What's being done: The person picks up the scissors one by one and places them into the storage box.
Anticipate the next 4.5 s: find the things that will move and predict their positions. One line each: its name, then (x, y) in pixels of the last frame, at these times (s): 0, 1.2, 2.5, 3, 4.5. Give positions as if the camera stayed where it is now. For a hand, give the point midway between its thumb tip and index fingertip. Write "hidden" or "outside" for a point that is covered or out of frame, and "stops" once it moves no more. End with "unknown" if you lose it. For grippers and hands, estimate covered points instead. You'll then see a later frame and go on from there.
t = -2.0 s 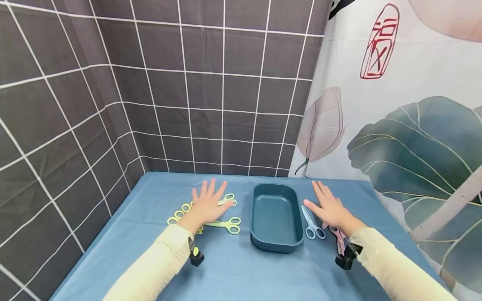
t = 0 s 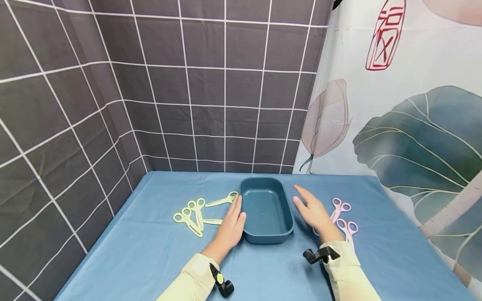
light blue scissors: hidden (315, 218) (313, 219) (310, 210) (283, 197)
right hand: (299, 192) (320, 222) (317, 219) (312, 208) (286, 194)

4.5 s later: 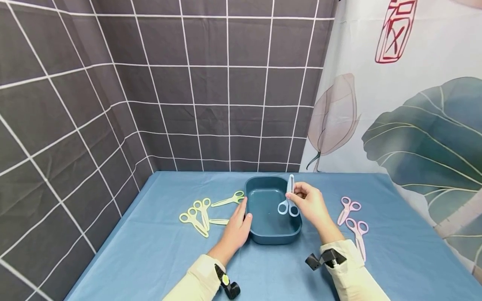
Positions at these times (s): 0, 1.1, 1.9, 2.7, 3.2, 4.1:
light blue scissors: (289, 197) (273, 218) (274, 220) stops
right hand: (292, 194) (276, 216) (275, 211) (274, 223) (274, 225) (303, 194)

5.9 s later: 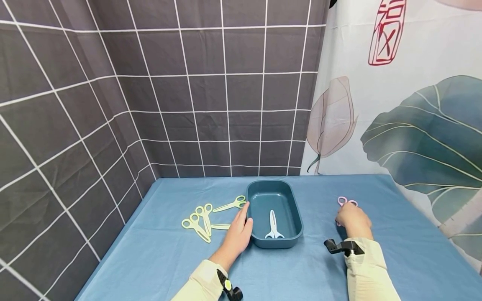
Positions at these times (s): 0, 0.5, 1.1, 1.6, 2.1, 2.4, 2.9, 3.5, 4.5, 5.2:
pink scissors: (345, 205) (334, 203) (324, 199) (312, 189) (293, 190) (286, 193) (283, 195) (278, 198) (277, 202) (276, 204)
right hand: (345, 219) (345, 213) (336, 216) (320, 205) (299, 204) (293, 206) (291, 204) (288, 207) (286, 211) (283, 218)

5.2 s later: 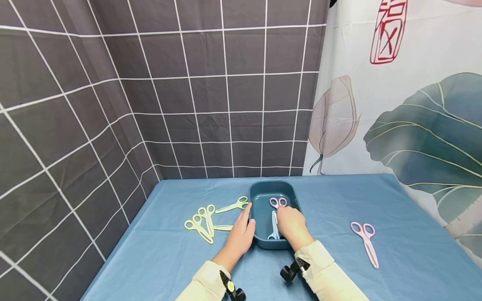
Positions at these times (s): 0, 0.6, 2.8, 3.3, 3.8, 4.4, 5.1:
pink scissors: (279, 205) (276, 215) stops
pink scissors: (367, 241) (367, 241) hidden (356, 232) (354, 228) (332, 208) (304, 196)
right hand: (285, 218) (304, 192) unknown

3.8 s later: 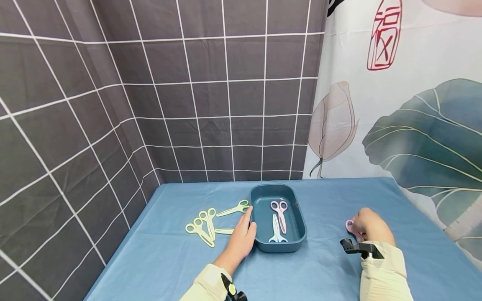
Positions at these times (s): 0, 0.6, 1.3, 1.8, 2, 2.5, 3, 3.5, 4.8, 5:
pink scissors: (355, 230) (332, 211) (305, 198) (276, 202) (268, 204) (259, 213) (260, 219) (262, 222) stops
right hand: (360, 231) (337, 200) (311, 185) (280, 189) (269, 191) (258, 203) (261, 211) (263, 214) (295, 202) (299, 203)

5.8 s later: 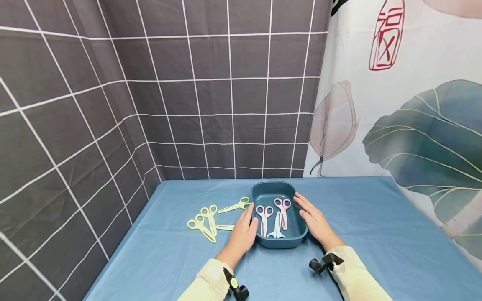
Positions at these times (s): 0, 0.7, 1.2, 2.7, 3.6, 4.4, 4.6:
light green scissors: (227, 227) (227, 227) (227, 227) (240, 232) (241, 229) (256, 219) (268, 212)
left hand: (257, 211) (237, 215) (235, 219) (234, 232) (233, 237) (246, 223) (257, 221)

